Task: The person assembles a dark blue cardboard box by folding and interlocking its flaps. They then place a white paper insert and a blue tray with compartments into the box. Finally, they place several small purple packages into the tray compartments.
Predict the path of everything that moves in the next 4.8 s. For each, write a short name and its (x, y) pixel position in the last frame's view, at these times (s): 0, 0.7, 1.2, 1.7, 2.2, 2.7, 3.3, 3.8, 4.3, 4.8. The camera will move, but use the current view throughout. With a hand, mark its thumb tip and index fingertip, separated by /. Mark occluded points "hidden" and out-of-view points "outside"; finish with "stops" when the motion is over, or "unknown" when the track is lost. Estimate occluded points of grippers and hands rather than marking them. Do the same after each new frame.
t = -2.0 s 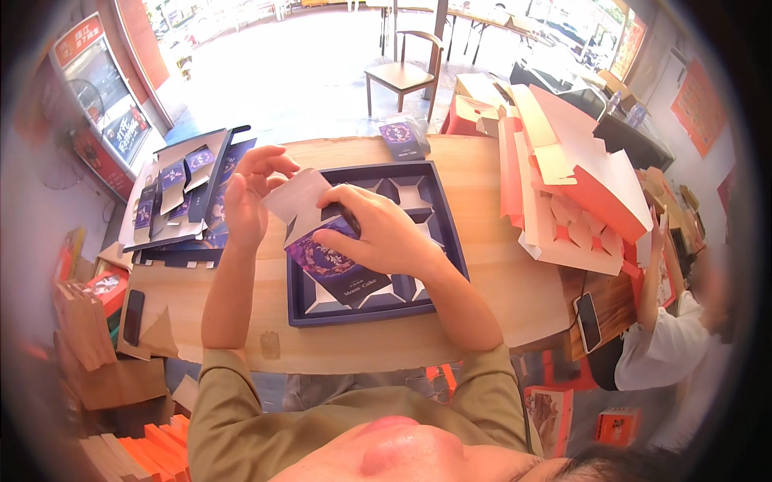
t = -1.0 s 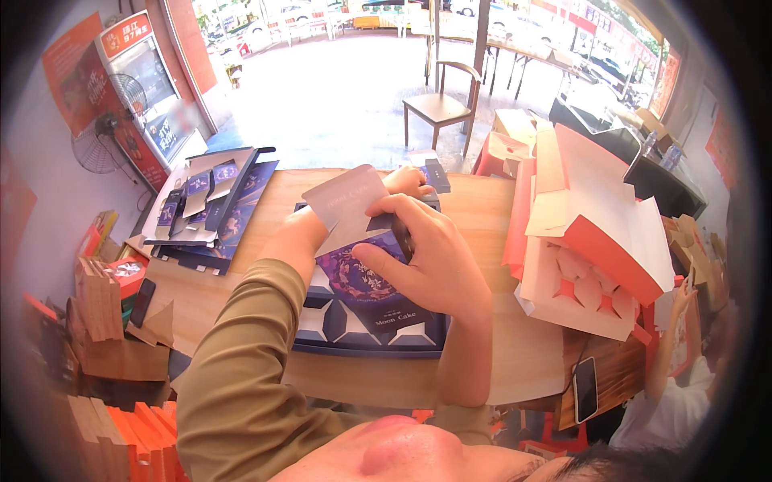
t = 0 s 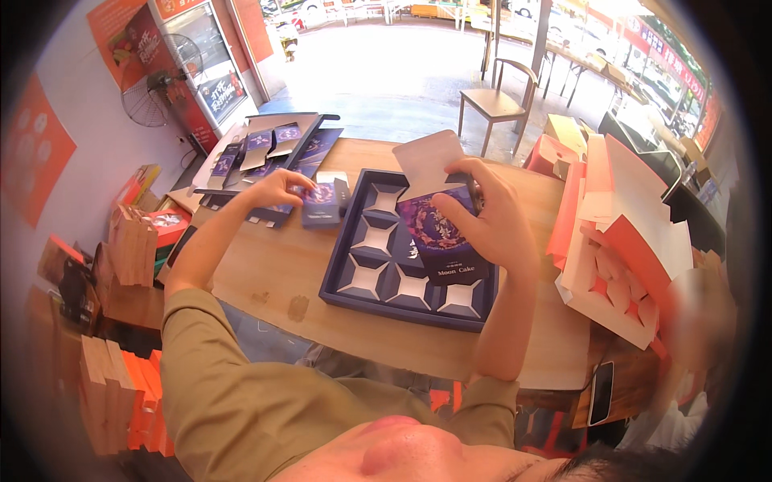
small purple mooncake box: (442, 231) (416, 205) (409, 207) (404, 218) (411, 220) (437, 224) (411, 194) (402, 200) (408, 203) (408, 210)
left hand: (300, 204)/(313, 192) (393, 151)/(393, 113) (400, 177)/(407, 166) (400, 187)/(403, 174) (392, 193)/(409, 185) (408, 219)/(426, 183) (402, 189)/(403, 156) (394, 177)/(399, 167) (398, 176)/(407, 178) (392, 199)/(417, 178)
right hand: (436, 202)/(449, 176) (425, 178)/(469, 126) (409, 201)/(443, 143) (404, 207)/(423, 155) (409, 197)/(422, 157) (463, 160)/(435, 164) (413, 190)/(429, 159) (400, 207)/(433, 141) (402, 203)/(426, 157) (405, 199)/(428, 154)

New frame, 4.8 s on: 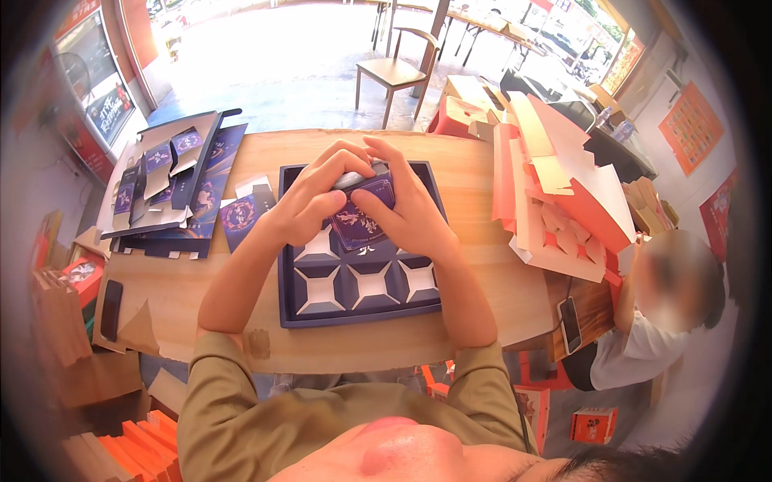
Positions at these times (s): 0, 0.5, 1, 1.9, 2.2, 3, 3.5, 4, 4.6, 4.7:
small purple mooncake box: (361, 211) (364, 150) (399, 176) (350, 153) (292, 116) (350, 192) (320, 228) (323, 237) (317, 283) (315, 284)
left hand: (342, 202)/(366, 173) (354, 174)/(336, 137) (355, 222)/(325, 124) (340, 204)/(341, 136) (243, 142)/(317, 112) (330, 217)/(355, 151) (301, 248)/(326, 199) (313, 261)/(345, 208) (313, 306)/(337, 260) (310, 307)/(336, 263)
right hand: (354, 198)/(370, 142) (357, 204)/(421, 111) (441, 161)/(401, 120) (355, 220)/(394, 122) (348, 279)/(330, 230) (304, 410)/(301, 406) (301, 411)/(301, 407) (302, 411)/(297, 408) (299, 409)/(292, 405) (297, 409)/(291, 405)

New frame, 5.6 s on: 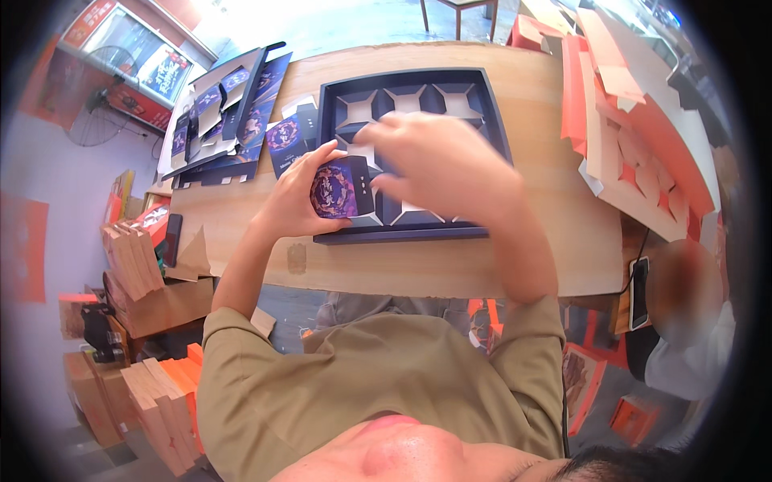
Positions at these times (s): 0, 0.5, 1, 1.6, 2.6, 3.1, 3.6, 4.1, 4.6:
small purple mooncake box: (341, 188) (339, 184) (336, 181) (340, 195) (350, 193) (353, 199) (356, 202) (364, 204) (365, 209)
left hand: (345, 220)/(337, 142) (349, 209)/(328, 140) (335, 213)/(334, 146) (333, 222)/(346, 155) (343, 220)/(355, 165) (343, 225)/(363, 177) (343, 225)/(374, 184) (361, 224)/(370, 197) (372, 226)/(378, 194)
right hand: (385, 183)/(365, 142) (373, 203)/(315, 129) (427, 187)/(407, 139) (414, 201)/(408, 189) (399, 190)/(397, 184) (399, 228)/(407, 214) (395, 230)/(414, 214) stops

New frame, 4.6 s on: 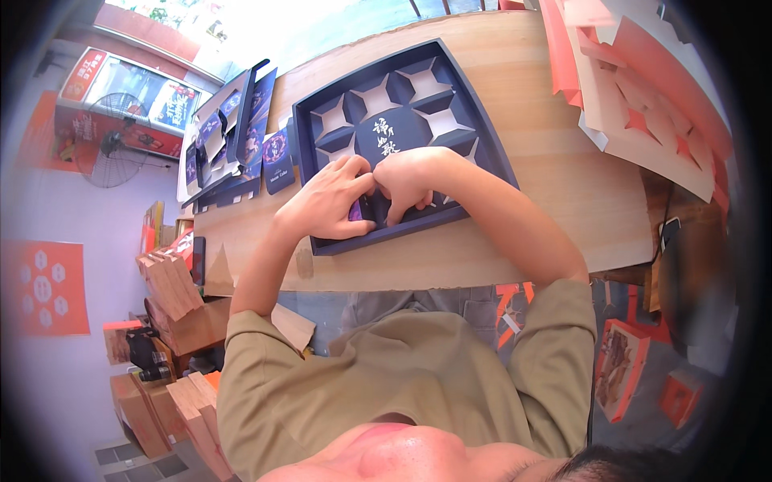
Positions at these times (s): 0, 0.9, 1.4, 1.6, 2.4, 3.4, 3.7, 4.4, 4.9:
small purple mooncake box: (277, 157) (277, 157) (277, 157) (289, 142) (252, 136) (277, 100) (280, 99) (263, 123) (288, 133)
left hand: (368, 223)/(370, 190) (356, 187)/(359, 146) (290, 183)/(275, 133) (301, 171)/(293, 116) (309, 156)/(237, 118) (331, 134)/(283, 60) (322, 95)/(267, 57) (251, 92)/(243, 66) (279, 97)/(292, 97)
right hand: (396, 228)/(407, 202) (402, 220)/(407, 208) (383, 223)/(384, 189) (387, 218)/(386, 183) (311, 176)/(313, 64) (309, 118)/(332, 26) (324, 94)/(335, 32) (317, 118)/(301, 64) (322, 107)/(328, 72)

